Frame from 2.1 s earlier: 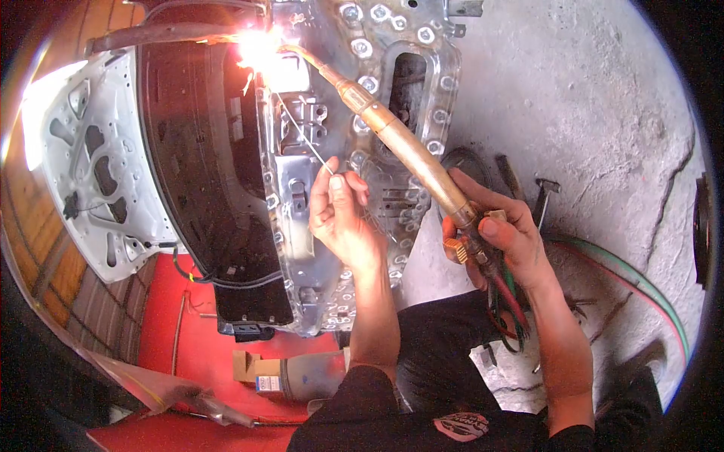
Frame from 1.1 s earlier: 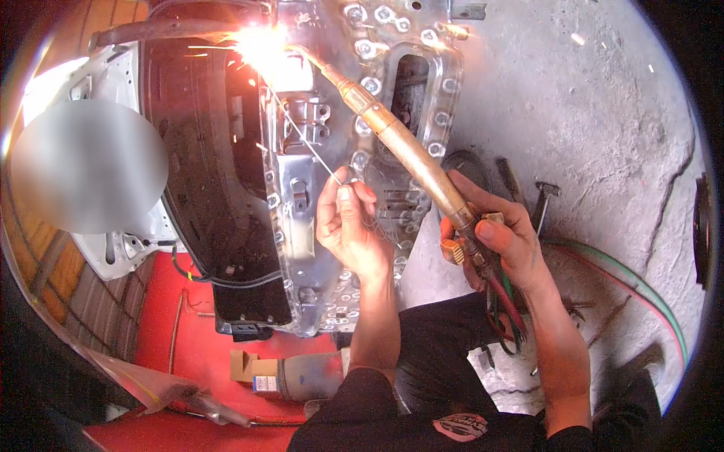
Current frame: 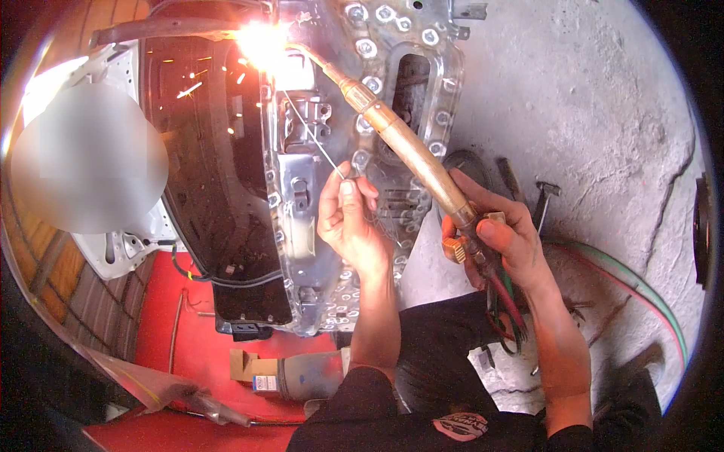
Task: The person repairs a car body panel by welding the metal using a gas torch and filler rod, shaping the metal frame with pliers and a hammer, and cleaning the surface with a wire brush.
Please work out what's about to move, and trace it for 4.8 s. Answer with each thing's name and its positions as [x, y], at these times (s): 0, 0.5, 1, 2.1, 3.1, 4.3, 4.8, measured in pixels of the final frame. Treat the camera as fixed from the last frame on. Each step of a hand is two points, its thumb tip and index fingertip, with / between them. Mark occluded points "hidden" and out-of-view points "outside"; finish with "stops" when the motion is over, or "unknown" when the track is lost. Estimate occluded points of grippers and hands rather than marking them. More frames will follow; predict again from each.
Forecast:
brass gas welding torch: [409, 148] [409, 148] [410, 147] [417, 162] [492, 152] [434, 143] [422, 138]
right hand: [484, 227]/[451, 186] [483, 228]/[452, 187] [483, 227]/[454, 187] [519, 239]/[462, 196] [571, 240]/[520, 195] [518, 211]/[474, 174] [508, 206]/[469, 170]

